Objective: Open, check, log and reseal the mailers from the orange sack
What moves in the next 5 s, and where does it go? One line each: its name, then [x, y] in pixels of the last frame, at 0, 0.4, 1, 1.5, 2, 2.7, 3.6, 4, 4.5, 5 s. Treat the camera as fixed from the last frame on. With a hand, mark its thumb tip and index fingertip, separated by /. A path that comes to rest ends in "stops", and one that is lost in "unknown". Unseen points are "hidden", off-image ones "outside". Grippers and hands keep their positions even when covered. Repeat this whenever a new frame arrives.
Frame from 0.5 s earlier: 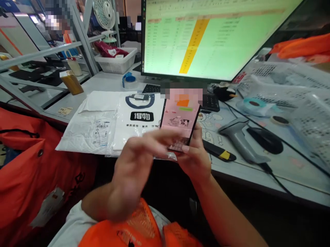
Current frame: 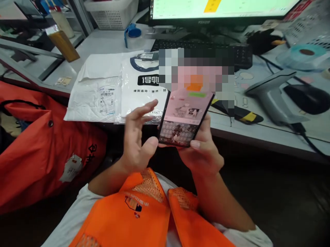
black smartphone: [188, 110] [158, 130] [155, 128] [152, 127] [153, 128] [150, 127] [152, 128] stops
right hand: [189, 138]/[195, 109] [162, 151]/[167, 128] [159, 148]/[164, 128] [156, 148]/[162, 127] [155, 144]/[162, 129] [152, 148]/[159, 129] [154, 144]/[160, 129] [152, 144]/[160, 131] [156, 148]/[159, 129] [153, 141]/[159, 131]

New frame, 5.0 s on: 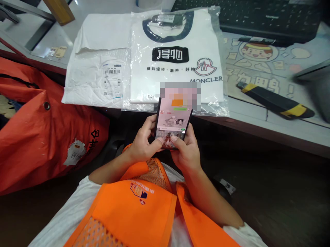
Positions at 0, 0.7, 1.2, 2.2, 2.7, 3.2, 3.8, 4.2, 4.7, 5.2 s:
black smartphone: [174, 120] [172, 121] [172, 122] [206, 69] [204, 78] stops
left hand: [166, 138]/[163, 117] [161, 131]/[161, 117] [160, 132]/[161, 117] [216, 41]/[189, 65] outside [211, 7]/outside [211, 18]/[201, 8] [212, 17]/[200, 8] [214, 15]/[202, 6] [213, 14]/[202, 5]
right hand: [169, 134]/[175, 123] [176, 135]/[175, 124] [184, 129]/[173, 123] outside unknown

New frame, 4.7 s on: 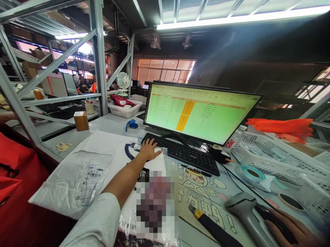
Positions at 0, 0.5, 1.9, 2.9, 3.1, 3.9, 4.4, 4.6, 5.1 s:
left hand: [162, 151]/[157, 143] [161, 150]/[157, 143] [161, 151]/[159, 145] [160, 151]/[158, 144] [165, 149]/[163, 141] [194, 161]/[189, 150] [177, 149]/[173, 142] [160, 140]/[156, 136] [148, 141]/[144, 138]

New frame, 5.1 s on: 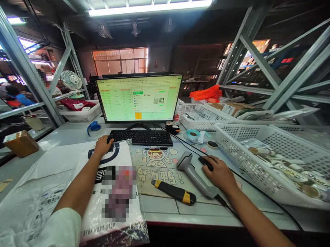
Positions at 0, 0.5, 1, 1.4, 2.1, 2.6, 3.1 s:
left hand: [113, 139]/[110, 136] [113, 139]/[111, 137] [113, 140]/[111, 138] [113, 139]/[110, 138] [112, 140]/[110, 138] [144, 140]/[141, 139] [148, 136]/[143, 139]

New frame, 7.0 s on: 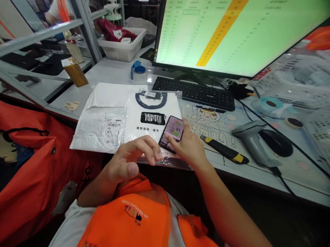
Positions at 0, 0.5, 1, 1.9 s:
black smartphone: [172, 134] [171, 131] [172, 128] [173, 122]
left hand: [136, 174]/[153, 170] [140, 184]/[146, 190] [152, 180]/[153, 183] [151, 182]/[154, 181]
right hand: [168, 135]/[184, 119] [169, 146]/[175, 124] [172, 127]/[178, 117] [157, 137]/[177, 121]

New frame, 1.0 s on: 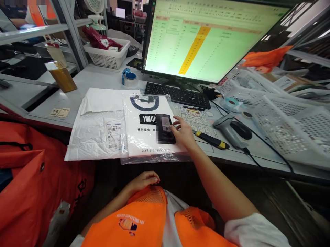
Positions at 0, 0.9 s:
right hand: [170, 126]/[172, 117] [157, 137]/[172, 121]

